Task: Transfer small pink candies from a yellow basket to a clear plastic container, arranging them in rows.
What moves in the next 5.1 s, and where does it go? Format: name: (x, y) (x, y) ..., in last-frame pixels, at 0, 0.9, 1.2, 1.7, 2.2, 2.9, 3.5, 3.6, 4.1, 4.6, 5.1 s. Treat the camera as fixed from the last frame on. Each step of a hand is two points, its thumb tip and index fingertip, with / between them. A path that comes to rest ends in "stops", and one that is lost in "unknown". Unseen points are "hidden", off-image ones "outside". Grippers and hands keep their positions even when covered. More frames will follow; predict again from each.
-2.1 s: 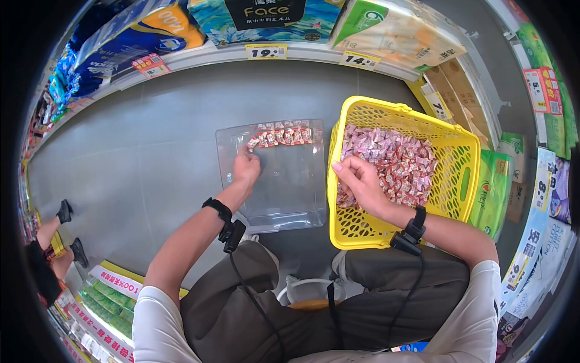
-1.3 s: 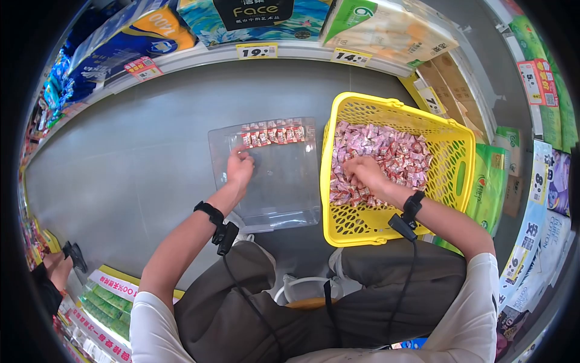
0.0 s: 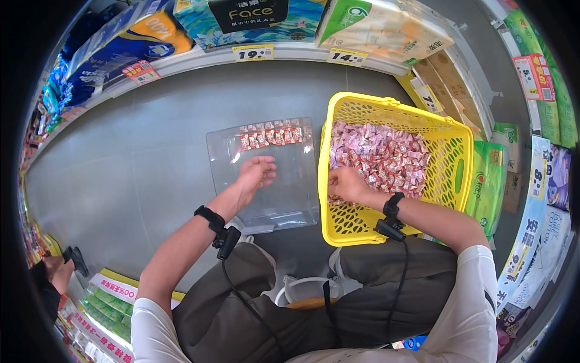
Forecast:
red and white wrapped candy: hidden hidden hidden (345, 195) (316, 181) (307, 177) (307, 163) (308, 162) (315, 174) (314, 157) (245, 144)
left hand: (270, 163)/(273, 158) (269, 163)/(272, 158) (270, 163)/(272, 158) (281, 161)/(284, 158) (299, 174)/(304, 170) (297, 166)/(304, 166) (297, 163)/(305, 166) (299, 159)/(307, 162) (305, 166)/(312, 165) (307, 165)/(312, 166) (251, 146)/(251, 147)
right hand: (329, 189)/(327, 176) (340, 187)/(338, 161) (329, 197)/(329, 185) (336, 185)/(329, 186) (324, 183)/(317, 174) (312, 182)/(311, 169) (313, 175)/(321, 169) (313, 174)/(320, 165) (319, 158)/(324, 165) (322, 145)/(326, 158) (336, 142)/(333, 148)

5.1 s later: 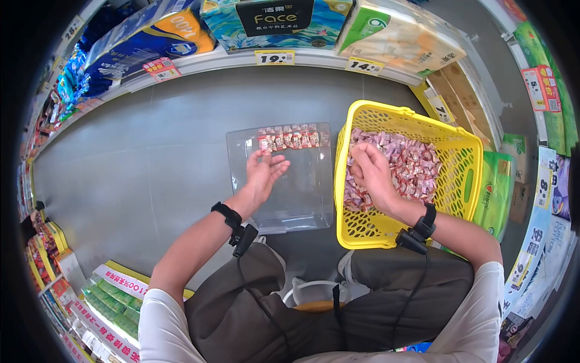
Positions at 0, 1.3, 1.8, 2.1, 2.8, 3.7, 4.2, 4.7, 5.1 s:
red and white wrapped candy: hidden hidden hidden hidden (347, 172) (336, 165) (329, 150) (253, 147) (253, 145)
left hand: (270, 148)/(270, 149) (270, 161)/(268, 156) (279, 164)/(282, 160) (280, 164)/(283, 160) (328, 179)/(331, 169) (321, 160)/(327, 161) (321, 163)/(326, 161) (256, 151)/(259, 152) (256, 152)/(258, 151)
right hand: (354, 148)/(351, 153) (362, 179)/(357, 173) (362, 189)/(350, 179) (354, 183)/(351, 174) (339, 177)/(346, 167) (337, 161)/(335, 163) (337, 154)/(334, 150) (345, 155)/(345, 152) (345, 154)/(346, 153)

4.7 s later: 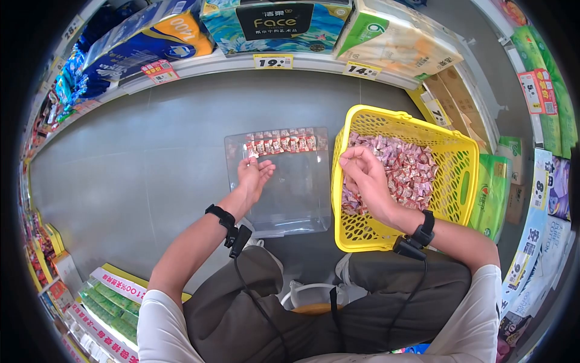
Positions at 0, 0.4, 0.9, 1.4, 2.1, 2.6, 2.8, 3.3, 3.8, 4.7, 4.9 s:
red and white wrapped candy: hidden hidden hidden hidden hidden hidden hidden hidden hidden (353, 163) (325, 173)
left hand: (254, 155)/(256, 156) (254, 156)/(256, 155) (265, 162)/(253, 142) (264, 160)/(252, 145) (270, 167)/(248, 150) (269, 167)/(248, 152) (273, 170)/(250, 154) (270, 168)/(253, 153) (288, 170)/(293, 166) (310, 154)/(315, 158) (319, 156)/(326, 166)

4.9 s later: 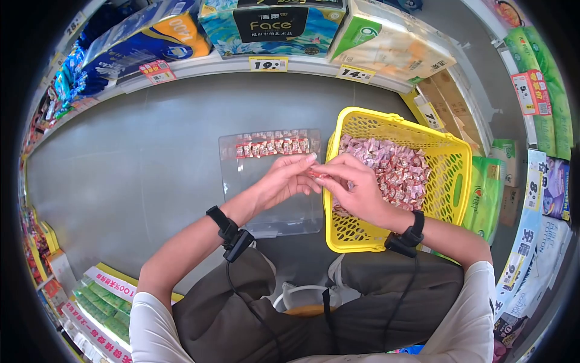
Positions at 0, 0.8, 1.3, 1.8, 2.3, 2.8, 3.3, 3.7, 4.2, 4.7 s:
red and white wrapped candy: (316, 173) (315, 165) (316, 172) (310, 165) (299, 169) (305, 160) stops
red and white wrapped candy: hidden hidden hidden hidden hidden hidden hidden hidden (360, 154) (340, 145)
left hand: (311, 156)/(318, 166) (309, 167)/(315, 165) (308, 167)/(314, 164) (303, 163)/(308, 158) (296, 161)/(294, 158) (301, 155)/(298, 153) (304, 159)/(297, 154) (301, 166)/(297, 159) (303, 169)/(298, 157) (312, 142)/(317, 144)
right hand: (329, 175)/(324, 165) (325, 173)/(324, 156) (323, 174)/(324, 163) (319, 171)/(327, 169) (348, 155)/(346, 156) (348, 167)/(346, 168) (355, 179)/(353, 172) (353, 175)/(350, 164) (358, 157)/(359, 144) (339, 149)/(338, 141)

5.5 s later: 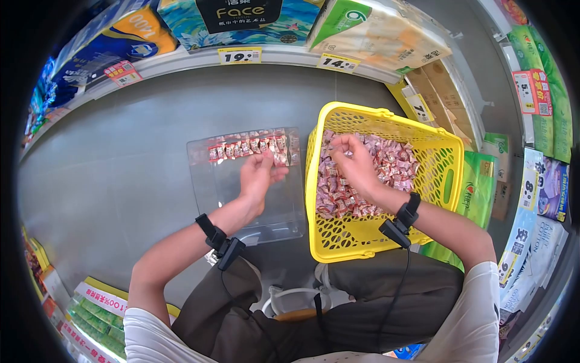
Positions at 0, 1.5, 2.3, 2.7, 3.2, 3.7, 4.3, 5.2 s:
red and white wrapped candy: hidden hidden (326, 166) (323, 159) (306, 160) (277, 148) (266, 163) (266, 160)
left hand: (271, 149)/(275, 156) (270, 168)/(267, 152) (272, 160)/(275, 156) (293, 157)/(296, 158) (305, 166)/(305, 154) (278, 148)/(276, 146) (266, 159)/(263, 160) (261, 163)/(258, 156)
right hand: (333, 151)/(333, 143) (335, 177)/(340, 165) (331, 163)/(325, 151) (322, 165)/(324, 153) (311, 160)/(309, 151) (333, 151)/(331, 148) (331, 176)/(331, 164) (324, 160)/(327, 163)

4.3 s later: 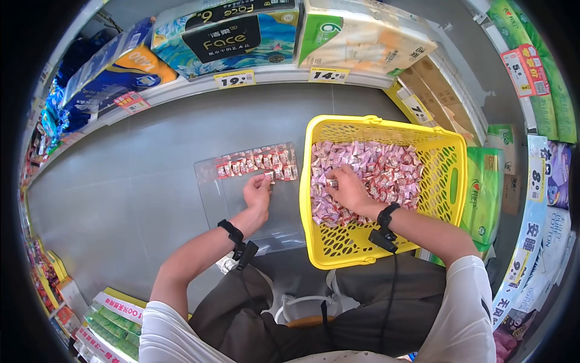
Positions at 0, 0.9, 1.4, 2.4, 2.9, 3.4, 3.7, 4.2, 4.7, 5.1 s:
red and white wrapped candy: hidden (316, 172) (309, 188) (260, 164) (262, 176) stops
left hand: (270, 174)/(268, 174) (266, 178)/(263, 171) (269, 166)/(274, 165) (265, 163)/(267, 163) (262, 173)/(262, 173) (258, 177)/(252, 171) (260, 179)/(255, 173) (260, 184)/(255, 176) (259, 183)/(257, 177) (262, 182)/(262, 178)
right hand: (331, 186)/(331, 174) (318, 171)/(322, 174) (313, 173)/(318, 176) (316, 160)/(321, 162) (323, 177)/(328, 178) (330, 180)/(331, 175) (336, 195)/(334, 181) (339, 192)/(337, 180) (341, 209)/(339, 199) (323, 189)/(322, 187)

